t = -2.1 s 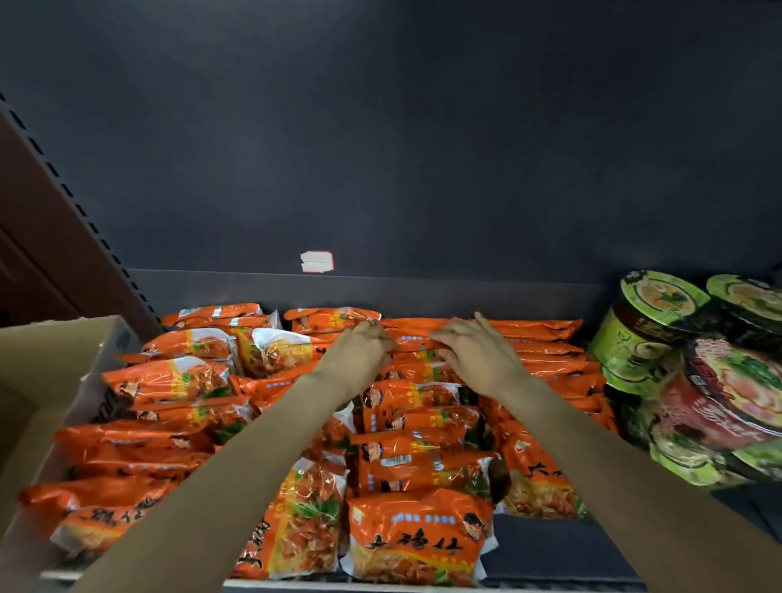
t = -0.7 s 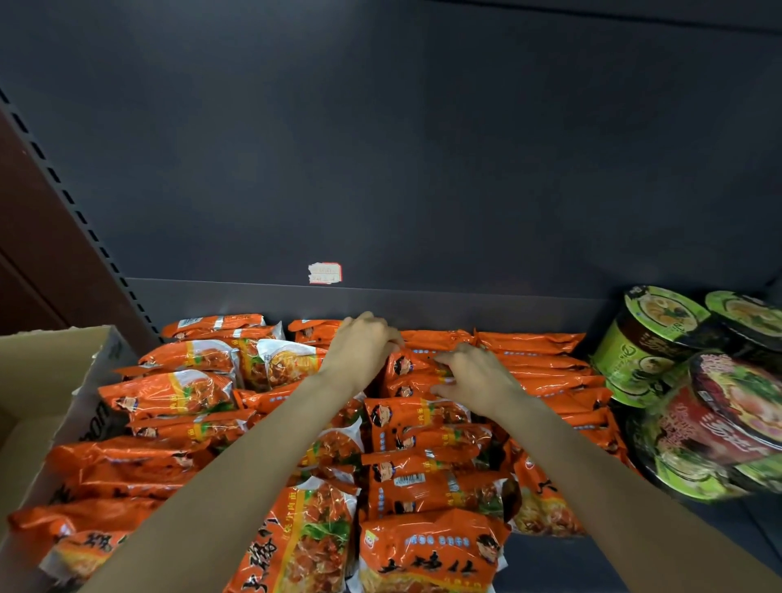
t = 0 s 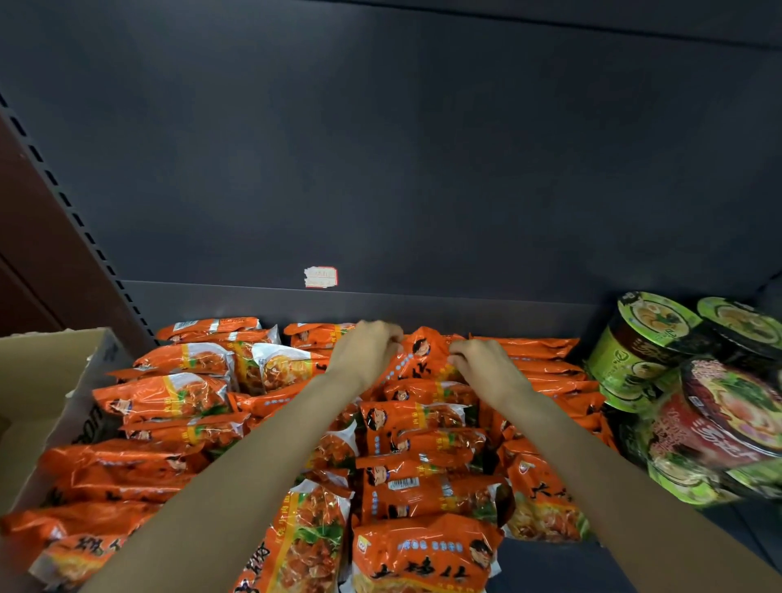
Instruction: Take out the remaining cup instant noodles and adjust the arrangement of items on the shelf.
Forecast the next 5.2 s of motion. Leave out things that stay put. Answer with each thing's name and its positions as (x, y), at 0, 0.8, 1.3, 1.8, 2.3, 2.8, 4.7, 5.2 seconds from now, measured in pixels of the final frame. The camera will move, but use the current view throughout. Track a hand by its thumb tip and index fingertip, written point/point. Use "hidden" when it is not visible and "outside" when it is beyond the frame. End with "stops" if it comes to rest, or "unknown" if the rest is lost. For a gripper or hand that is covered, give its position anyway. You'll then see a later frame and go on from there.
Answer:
orange noodle packet: (425, 393) (425, 393) (423, 379) (425, 378) (418, 378) (425, 368) stops
orange noodle packet: (415, 416) (415, 416) (415, 416) (415, 416) (415, 416) (415, 416) (444, 407) (430, 404)
left hand: (398, 341)/(401, 343) (395, 369)/(395, 371) (410, 361)/(407, 346) (420, 345)/(427, 344) (398, 344)/(404, 347) (401, 374)/(410, 349) (427, 393)/(437, 381) (397, 417)/(401, 418)
right hand: (448, 358)/(448, 367) (438, 352)/(436, 352) (439, 362)/(431, 352) (444, 371)/(447, 359) (464, 367)/(450, 367) (451, 377)/(445, 367) (475, 402)/(466, 372) (479, 407)/(448, 379)

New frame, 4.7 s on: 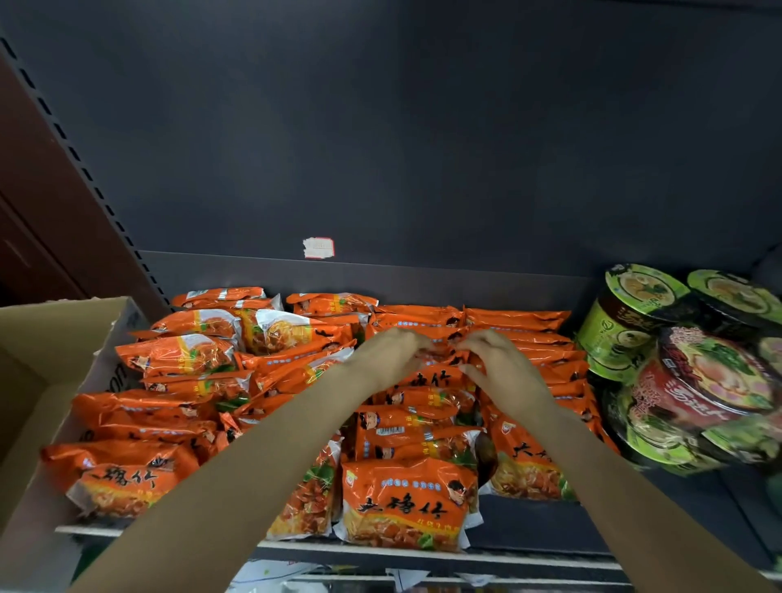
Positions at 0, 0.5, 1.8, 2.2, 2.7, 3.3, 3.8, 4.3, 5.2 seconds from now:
orange noodle packet: (407, 504) (407, 504) (407, 504) (407, 504) (407, 504) (407, 504) (407, 504) (407, 504) (413, 469)
orange noodle packet: (434, 372) (421, 369) (416, 355) stops
orange noodle packet: (422, 399) (422, 399) (416, 390) (417, 374) stops
orange noodle packet: (409, 418) (409, 418) (409, 418) (399, 418) (400, 395) hidden hidden (419, 392) (419, 392)
orange noodle packet: (418, 445) (418, 445) (418, 445) (418, 445) (413, 434) (425, 421) (415, 423) (414, 432) (423, 410)
left hand: (417, 357)/(427, 347) (388, 379)/(392, 380) (385, 389)/(388, 383) (381, 388)/(387, 379) (375, 435)/(369, 406) (409, 416)/(418, 390) (378, 409)/(391, 402) (402, 484)/(400, 399) (391, 479)/(398, 400)
right hand: (462, 366)/(454, 339) (466, 371)/(438, 345) (449, 382)/(443, 378) (413, 438)/(405, 382) (424, 407)/(425, 404) (461, 429)/(433, 359) (451, 417)/(412, 360) (422, 462)/(428, 401) (457, 493)/(449, 413)

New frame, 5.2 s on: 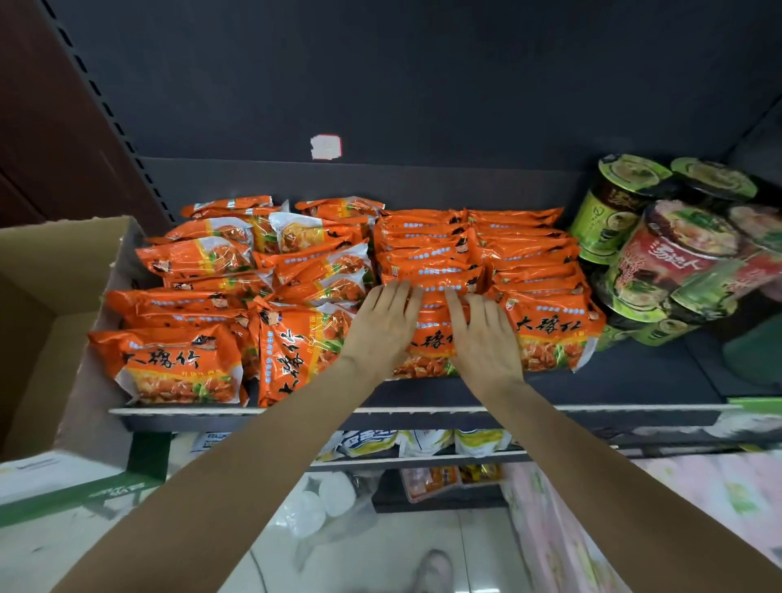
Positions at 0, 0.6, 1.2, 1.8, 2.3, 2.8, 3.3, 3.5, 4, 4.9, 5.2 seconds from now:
left hand: (410, 353)/(413, 283) (398, 328)/(397, 275) (430, 328)/(406, 256) (375, 246)/(386, 244) (391, 233)/(407, 208) (407, 225)/(411, 203) (423, 337)/(429, 259) (408, 335)/(428, 259) (418, 325)/(431, 254) (285, 233)/(290, 224) (297, 231)/(306, 200)
right hand: (466, 363)/(459, 293) (459, 360)/(455, 292) (442, 337)/(456, 257) (462, 242)/(462, 222) (458, 234)/(457, 214) (451, 231)/(449, 205) (445, 330)/(446, 252) (450, 342)/(448, 255) (460, 331)/(461, 258) (372, 247)/(365, 228) (359, 212)/(347, 187)

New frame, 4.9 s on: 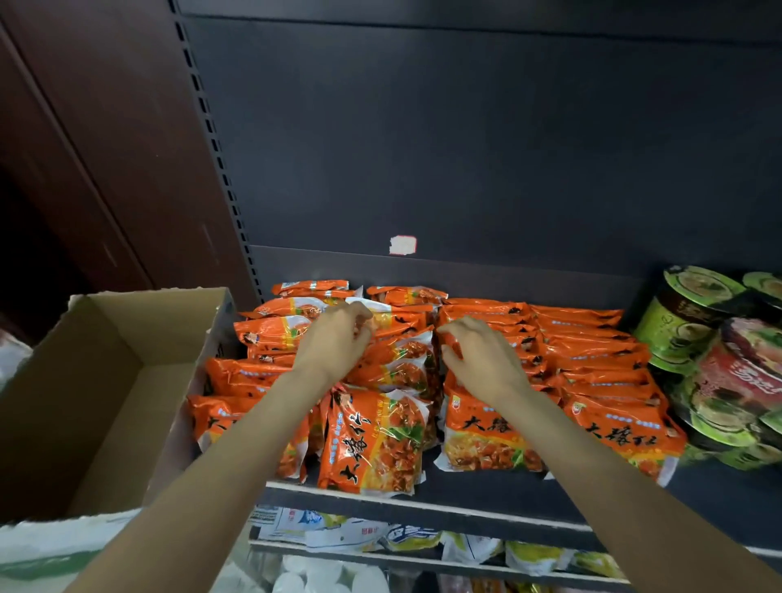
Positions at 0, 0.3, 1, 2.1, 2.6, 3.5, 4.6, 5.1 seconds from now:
orange noodle packet: (407, 295) (407, 295) (388, 294) (391, 277) (390, 272) (393, 260) (379, 247) (379, 247)
left hand: (366, 321)/(369, 312) (370, 315)/(380, 288) (361, 307)/(372, 306) (359, 298)/(365, 304) (373, 286)/(371, 288) (375, 299)/(381, 292) (383, 284)/(388, 281) (386, 297)/(389, 273)
right hand: (442, 340)/(436, 320) (428, 303)/(419, 280) (415, 291)/(409, 292) (417, 282)/(415, 284) (422, 287)/(412, 286) (429, 283)/(418, 274) (423, 285)/(422, 273) (412, 293)/(406, 287)

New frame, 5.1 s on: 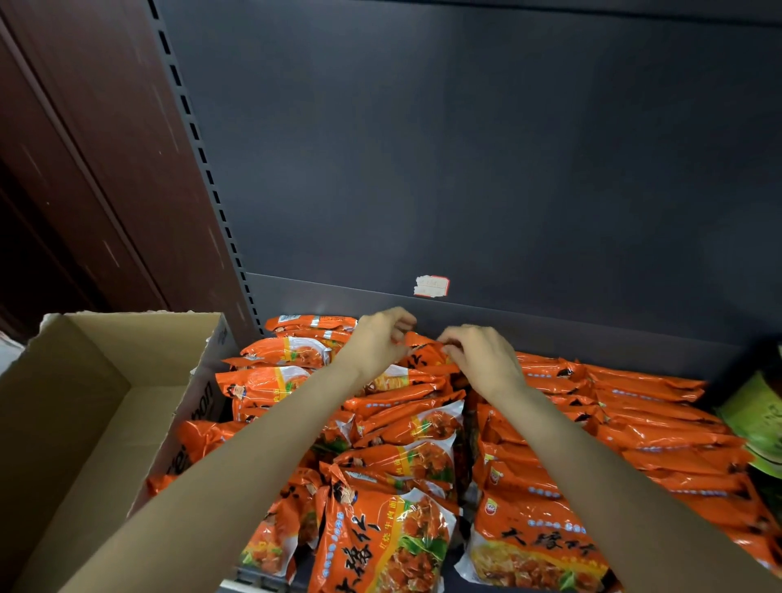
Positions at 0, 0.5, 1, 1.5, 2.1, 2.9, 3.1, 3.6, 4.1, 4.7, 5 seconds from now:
orange noodle packet: (426, 352) (425, 348) (416, 357) hidden hidden hidden hidden (413, 362) stops
orange noodle packet: (397, 397) (397, 397) (397, 397) (397, 397) (397, 397) (397, 397) (397, 397) (397, 397) (397, 397) (405, 409) (412, 410)
left hand: (408, 349)/(413, 318) (405, 327)/(413, 323) (370, 358)/(380, 346) (375, 353)/(375, 328) (360, 351)/(374, 354) (384, 347)/(391, 336) (370, 343)/(374, 346) (367, 373)/(373, 357) (352, 376)/(361, 368) (373, 411)/(376, 395) (368, 387)/(371, 390)
right hand: (440, 346)/(433, 337) (452, 355)/(444, 336) (451, 359)/(437, 343) (459, 351)/(447, 342) (439, 358)/(441, 335) (441, 361)/(421, 342) (448, 376)/(432, 358) (444, 370)/(422, 360) (456, 367)/(450, 373) (442, 404)/(438, 385) (449, 411)/(445, 381)

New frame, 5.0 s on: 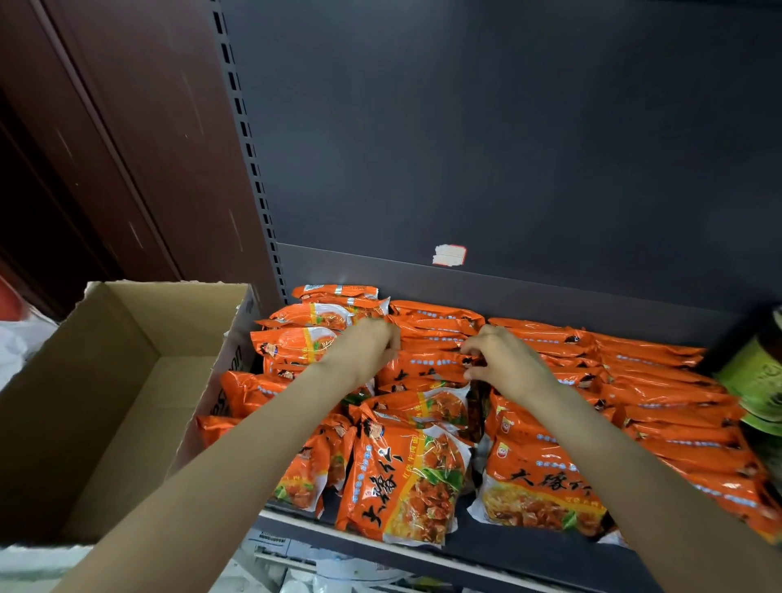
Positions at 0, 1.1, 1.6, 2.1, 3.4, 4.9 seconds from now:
orange noodle packet: (422, 383) (429, 372) (406, 369) hidden hidden (423, 376)
orange noodle packet: (418, 406) (418, 406) (418, 406) (419, 395) (429, 390) (411, 399)
left hand: (389, 346)/(392, 350) (392, 376)/(396, 358) (383, 390)/(371, 382) (384, 391)/(380, 380) (422, 380)/(430, 354) (389, 394)/(387, 378)
right hand: (464, 369)/(460, 343) (474, 358)/(463, 360) (425, 387)/(422, 369) (444, 380)/(444, 379) (443, 391)/(436, 336) (426, 412)/(426, 385)

